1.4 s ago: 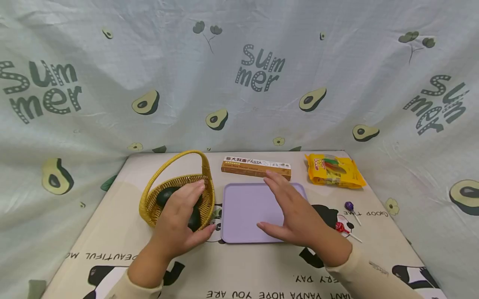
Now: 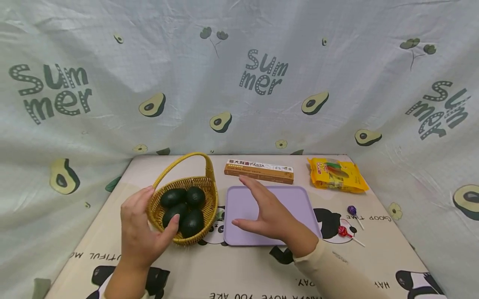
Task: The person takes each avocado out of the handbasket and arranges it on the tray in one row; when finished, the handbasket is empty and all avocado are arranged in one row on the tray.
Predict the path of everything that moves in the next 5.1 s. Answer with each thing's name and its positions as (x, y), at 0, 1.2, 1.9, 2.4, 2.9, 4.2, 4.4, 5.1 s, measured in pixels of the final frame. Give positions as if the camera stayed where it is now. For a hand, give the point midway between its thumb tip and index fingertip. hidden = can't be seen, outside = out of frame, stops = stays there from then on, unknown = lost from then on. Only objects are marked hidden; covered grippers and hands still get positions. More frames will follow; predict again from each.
left hand: (160, 203) (147, 205) (151, 210) (149, 214) stops
right hand: (233, 199) (216, 190) (209, 185) (203, 185) (197, 186) (187, 187) (186, 188) (185, 195)

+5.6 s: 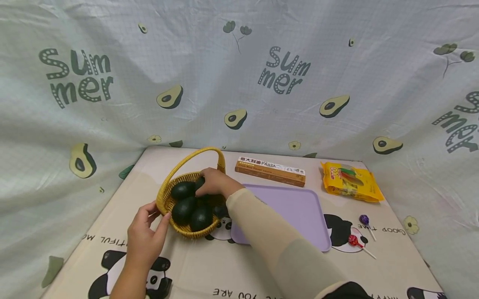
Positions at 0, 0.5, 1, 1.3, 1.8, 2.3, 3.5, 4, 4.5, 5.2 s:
dark green avocado: (202, 185) (202, 180) (206, 180) (210, 182) (225, 186) (234, 191) (242, 205) (242, 205) (240, 209) (240, 209)
right hand: (194, 183) (191, 177) (195, 178) (199, 182) (215, 184) (225, 189) (232, 204) (233, 203) (238, 196) (236, 183)

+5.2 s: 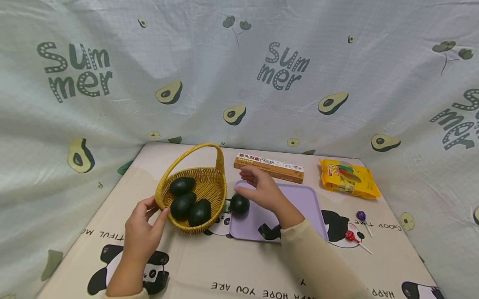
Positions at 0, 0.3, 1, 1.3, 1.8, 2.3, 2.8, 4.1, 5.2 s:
dark green avocado: (200, 213) (200, 213) (200, 213) (200, 213) (200, 213) (200, 213) (199, 214) (204, 211) (204, 189)
right hand: (234, 179) (225, 180) (208, 186) (202, 190) (196, 193) (192, 200) (190, 204) (193, 204) (194, 186)

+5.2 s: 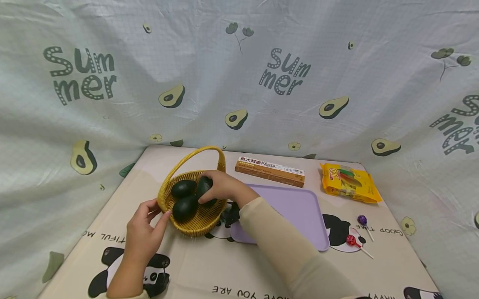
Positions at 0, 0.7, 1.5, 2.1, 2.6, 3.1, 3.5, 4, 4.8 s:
dark green avocado: (206, 192) (215, 189) (237, 187) (247, 188) (255, 191) (259, 196) (262, 201) (262, 205) (262, 209)
right hand: (195, 189) (205, 184) (227, 182) (237, 186) (246, 187) (251, 192) (254, 196) (254, 200) (253, 204)

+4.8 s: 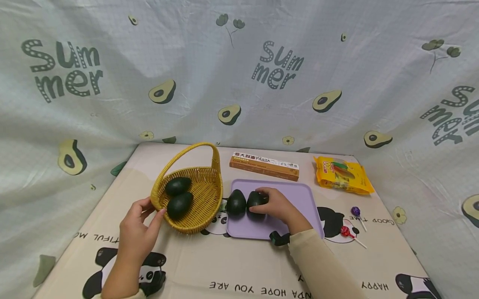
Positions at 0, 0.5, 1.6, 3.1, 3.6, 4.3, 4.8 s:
right hand: (249, 199) (253, 196) (249, 178) (210, 184) (199, 187) (188, 191) (182, 196)

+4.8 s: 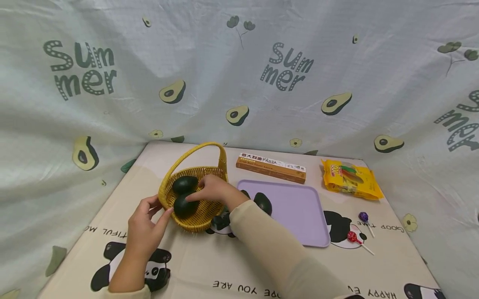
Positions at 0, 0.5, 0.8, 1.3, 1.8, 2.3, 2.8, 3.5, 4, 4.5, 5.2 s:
dark green avocado: (186, 205) (185, 207) (186, 207) (185, 207) (186, 205) (190, 201) (198, 193) (204, 182) (211, 178) (220, 172) (237, 169)
right hand: (189, 195) (187, 200) (186, 200) (186, 197) (187, 201) (187, 199) (192, 191) (197, 181) (201, 176) (212, 169) (232, 159)

